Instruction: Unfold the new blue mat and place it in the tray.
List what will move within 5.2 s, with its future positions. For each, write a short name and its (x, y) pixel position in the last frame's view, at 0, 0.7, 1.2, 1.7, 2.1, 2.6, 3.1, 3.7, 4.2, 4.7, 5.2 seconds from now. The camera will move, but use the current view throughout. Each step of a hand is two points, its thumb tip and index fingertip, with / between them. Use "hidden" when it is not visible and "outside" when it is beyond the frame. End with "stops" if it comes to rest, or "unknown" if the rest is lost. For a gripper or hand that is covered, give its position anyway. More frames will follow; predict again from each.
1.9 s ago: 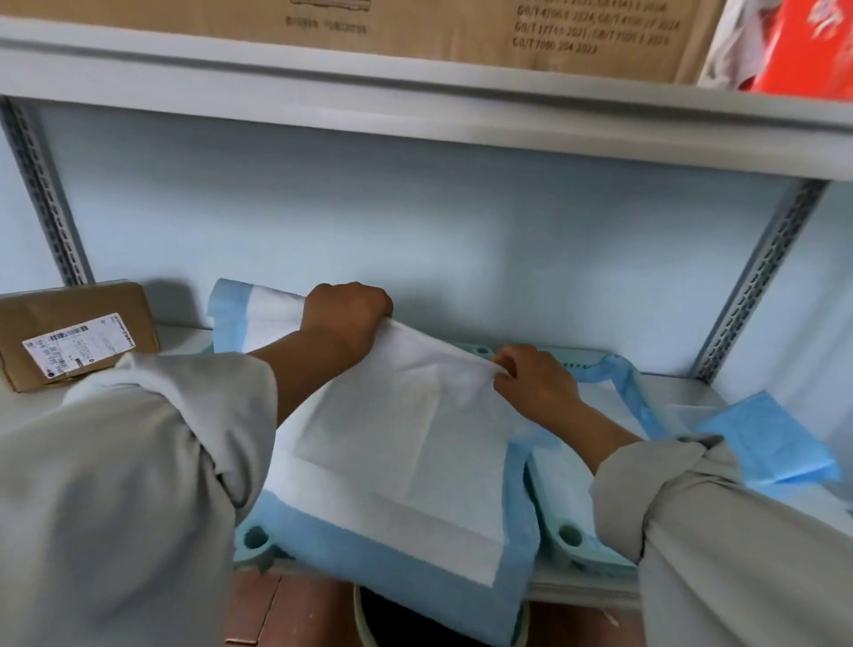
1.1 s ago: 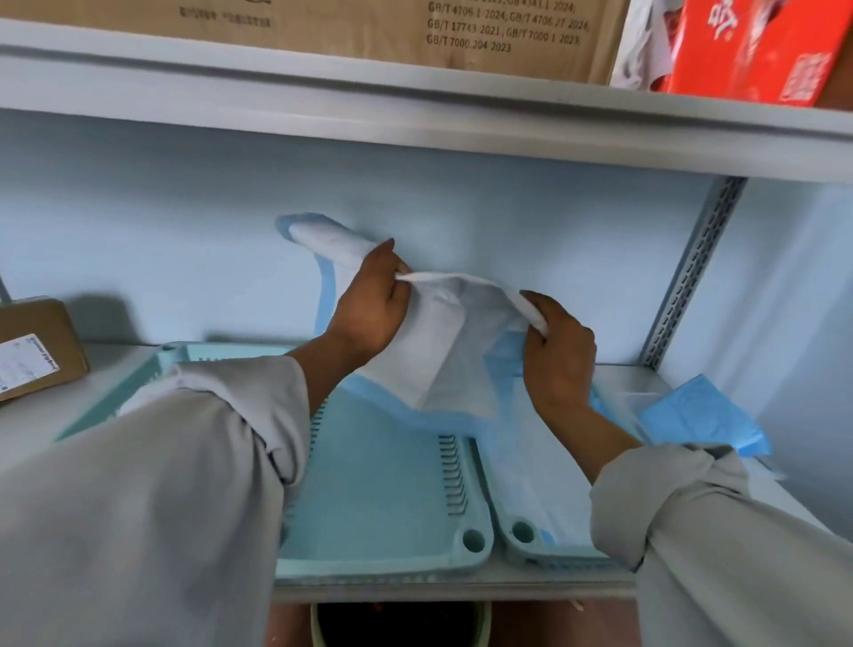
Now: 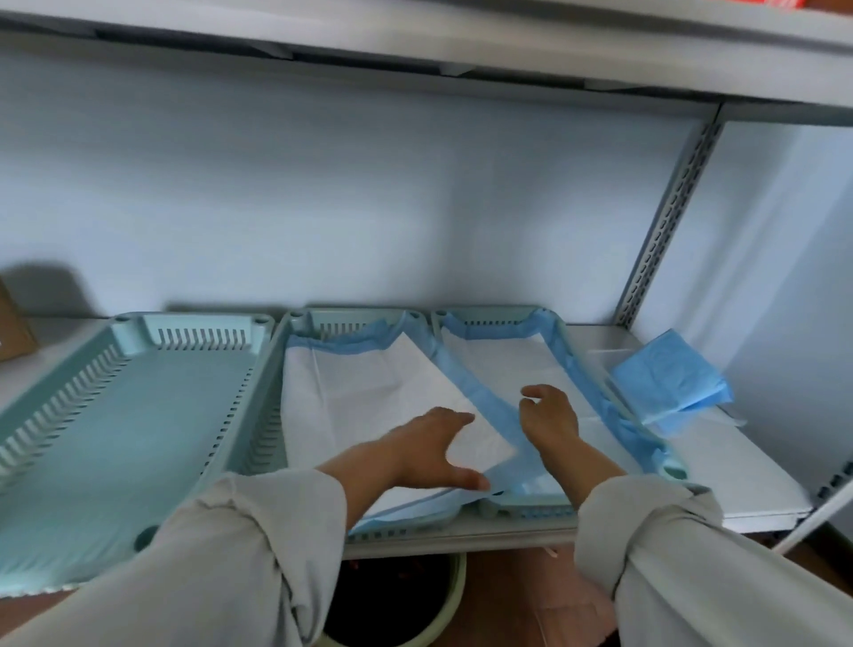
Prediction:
white absorbent mat with blue border: (386, 407) (401, 420) (398, 421) (390, 418) (395, 420) (400, 420) (382, 424) (378, 418) (377, 422) (383, 425) (352, 407)
left hand: (487, 481)/(473, 411) (414, 369)/(412, 347) (467, 460)/(483, 402) (434, 447)/(446, 418) (486, 443)/(481, 417) (393, 492)/(374, 485) (320, 465)/(302, 436) (323, 474)/(339, 452) (321, 440)/(311, 423) (310, 447)/(312, 417) (283, 414)/(290, 372)
right hand: (528, 403)/(521, 395) (522, 408)/(513, 414) (493, 427)/(497, 433) (498, 451)/(497, 422) (514, 417)/(503, 412) (493, 434)/(502, 408) (423, 455)/(435, 410) (307, 470)/(328, 499) (361, 426)/(368, 398) (465, 396)/(478, 406) (428, 395)/(430, 387)

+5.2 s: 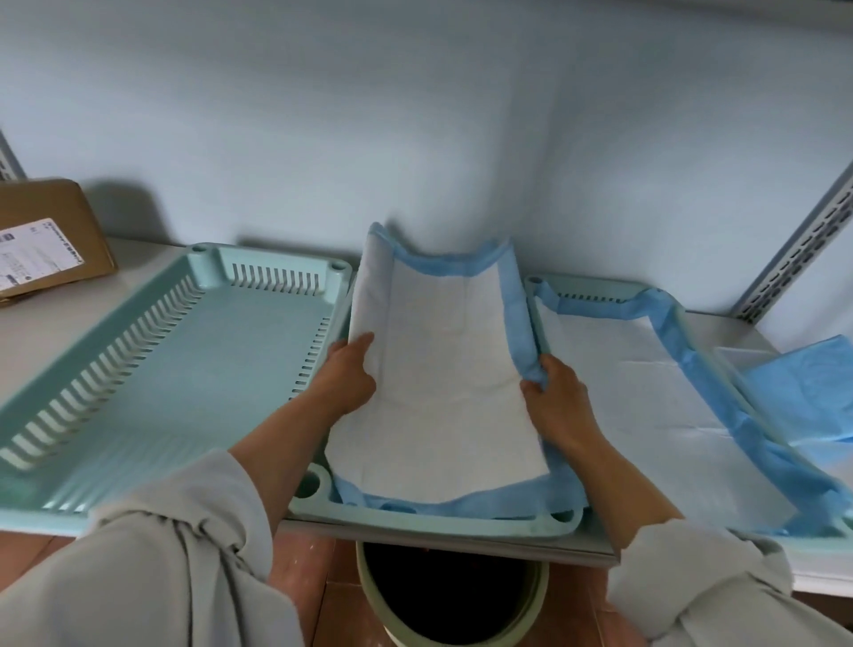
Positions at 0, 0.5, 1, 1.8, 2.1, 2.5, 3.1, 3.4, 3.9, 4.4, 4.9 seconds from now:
white absorbent mat with blue border: (440, 380) (442, 372) (439, 383) (436, 387) (434, 391) (431, 390) (432, 389) (435, 388) (437, 398) (434, 396) (434, 390)
left hand: (364, 379)/(371, 331) (352, 372)/(364, 330) (342, 406)/(367, 363) (354, 478)/(370, 424) (351, 485)/(358, 467) (384, 412)/(399, 392) (381, 394)/(376, 354) (399, 405)/(383, 361) (398, 345)/(395, 309) (403, 334)/(399, 298) (404, 318)/(405, 295)
right hand: (531, 379)/(531, 369) (534, 385)/(520, 362) (514, 417)/(505, 391) (491, 482)/(481, 481) (513, 484)/(498, 481) (475, 438)/(455, 417) (435, 437)/(443, 391) (458, 435)/(465, 394) (424, 367)/(415, 334) (420, 360)/(432, 329) (495, 320)/(504, 300)

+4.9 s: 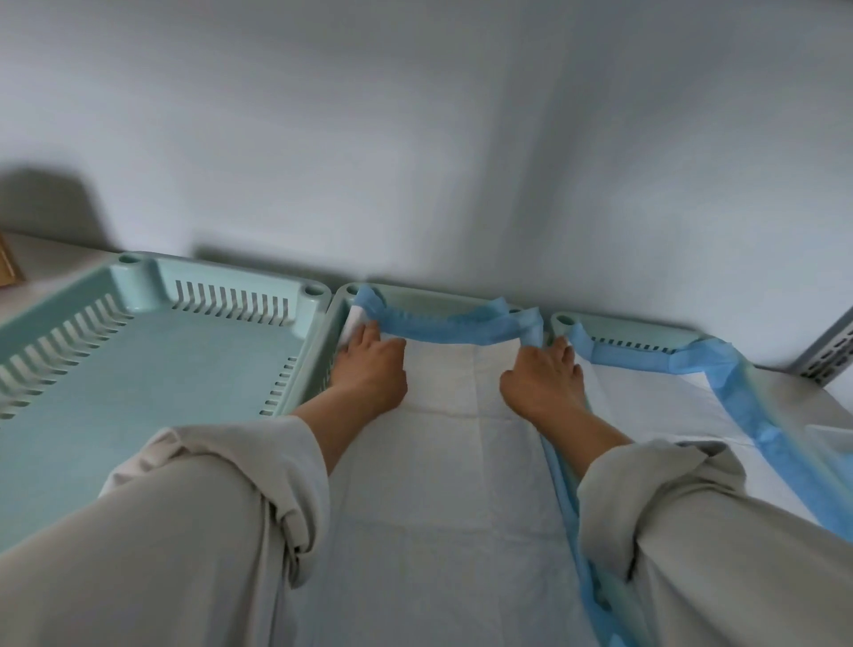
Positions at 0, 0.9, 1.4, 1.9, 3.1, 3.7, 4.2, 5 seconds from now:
white absorbent mat with blue border: (433, 467) (428, 463) (429, 462) (414, 451) (448, 433) (439, 446) (436, 452) (424, 460)
mint green slotted plastic tray: (440, 467) (440, 467) (440, 467) (440, 467) (440, 467) (440, 467) (440, 467) (424, 460)
left hand: (397, 365)/(400, 333) (352, 312)/(372, 291) (357, 308)/(368, 298) (352, 269)/(347, 271) (317, 257)/(325, 269) (340, 304)/(345, 272) (394, 396)/(393, 351) (406, 396)/(380, 322)
right hand: (519, 375)/(530, 347) (533, 353)/(543, 312) (505, 329)/(505, 326) (489, 327)/(487, 342) (570, 295)/(565, 319) (539, 322)/(542, 326) (445, 386)/(455, 342) (440, 374)/(466, 342)

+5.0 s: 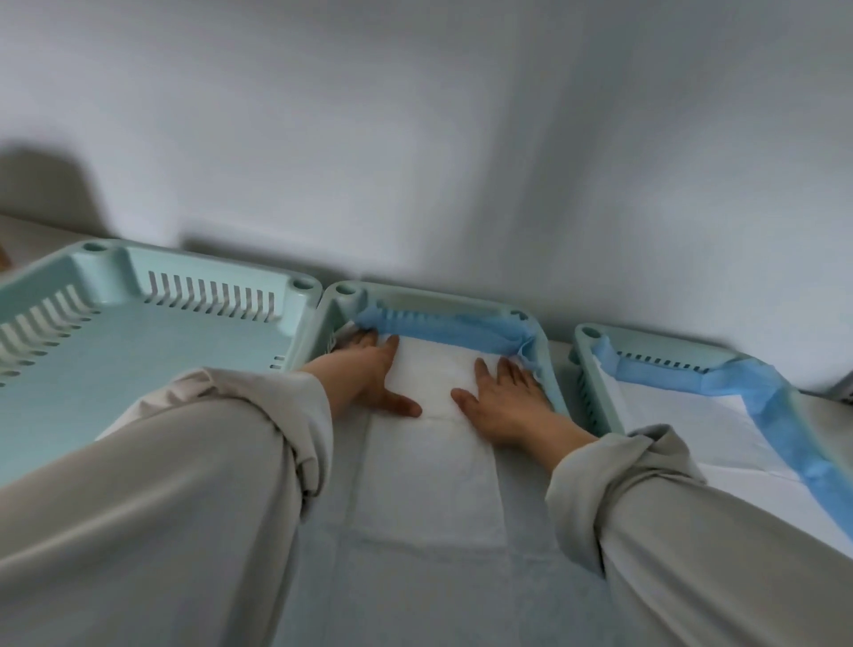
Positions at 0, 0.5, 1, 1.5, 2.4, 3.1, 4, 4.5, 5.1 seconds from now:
white absorbent mat with blue border: (433, 480) (432, 486) (430, 480) (425, 488) (437, 475) (431, 480) (441, 501) (438, 501) (445, 446)
mint green slotted plastic tray: (433, 480) (430, 486) (435, 491) (432, 495) (440, 483) (440, 501) (442, 511) (441, 513) (436, 495)
left hand: (417, 410)/(390, 327) (416, 412)/(389, 332) (408, 434)/(371, 375) (406, 413)/(374, 366) (427, 500)/(416, 398) outside/(362, 557) outside/(347, 617) outside/(423, 646) outside
right hand: (454, 387)/(482, 352) (443, 375)/(470, 344) (455, 433)/(479, 394) (448, 424)/(469, 385) (416, 460)/(429, 400) outside/(480, 586) outside outside outside/(715, 623)

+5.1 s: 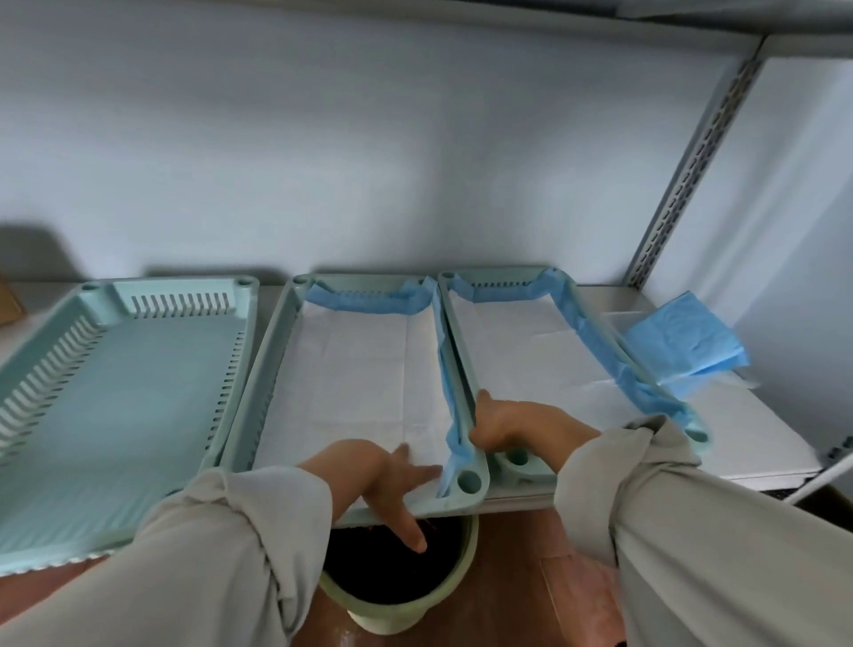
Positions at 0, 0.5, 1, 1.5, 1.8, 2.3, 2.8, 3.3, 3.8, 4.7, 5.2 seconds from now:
white absorbent mat with blue border: (684, 341) (684, 341) (684, 341) (684, 341) (667, 340) (664, 340) (649, 327) (616, 256) (468, 222) (415, 311) (416, 345)
left hand: (427, 541)/(440, 458) (470, 446)/(441, 412) (518, 364)/(522, 349) (583, 392)/(588, 356) (573, 419)/(587, 372) (570, 418)/(585, 372) (573, 418)/(584, 374) (528, 353)/(527, 316) (423, 310)/(424, 256) (390, 354)/(388, 300) (392, 338)/(407, 339)
right hand: (476, 432)/(480, 389) (485, 409)/(482, 389) (567, 375)/(563, 357) (675, 336)/(672, 323) (693, 346)/(714, 324) (681, 352)/(707, 344) (687, 336)/(692, 326) (662, 263)/(664, 247) (507, 221)/(510, 204) (392, 315)/(407, 302) (398, 326)/(403, 321)

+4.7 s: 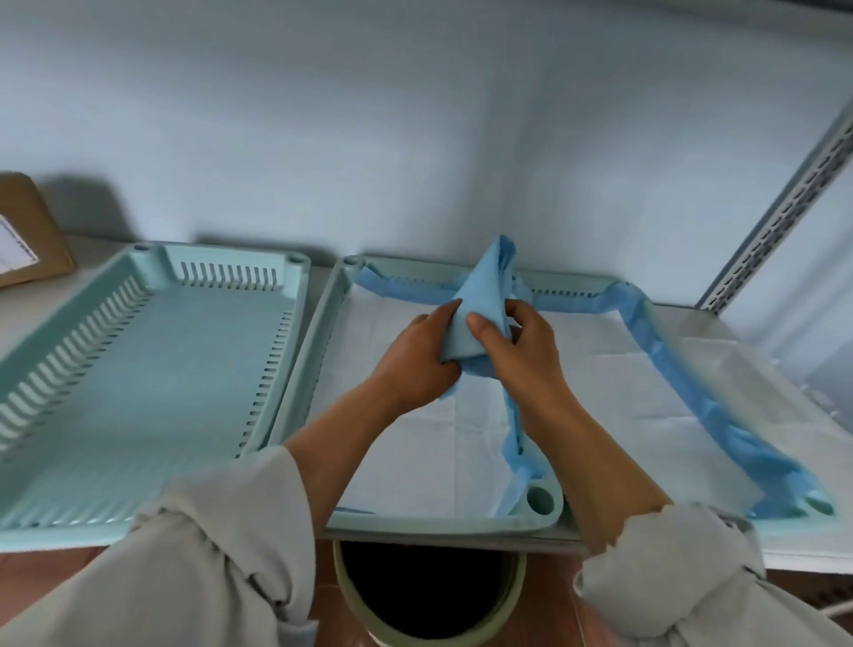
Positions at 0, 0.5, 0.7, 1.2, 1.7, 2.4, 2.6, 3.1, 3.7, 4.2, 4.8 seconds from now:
white absorbent mat with blue border: (482, 310) (479, 345) (487, 332) (443, 308) (481, 320) (447, 355) (469, 356) (446, 352) (449, 368) (452, 360) (489, 378)
left hand: (455, 356)/(458, 295) (463, 338)/(476, 341) (458, 377)/(464, 329) (424, 304)/(411, 290) (504, 359)/(463, 295) (373, 311)/(394, 300) (433, 316)/(450, 310) (448, 287)/(415, 206) (436, 303)/(434, 297) (458, 311)/(460, 311) (399, 306)/(404, 305)
right hand: (467, 313)/(482, 299) (470, 325)/(473, 320) (496, 322)/(493, 320) (425, 371)/(452, 324) (484, 338)/(470, 320) (515, 347)/(539, 266) (446, 364)/(465, 305) (520, 303)/(508, 305) (516, 302)/(485, 310) (490, 321)/(488, 320) (593, 338)/(629, 321)

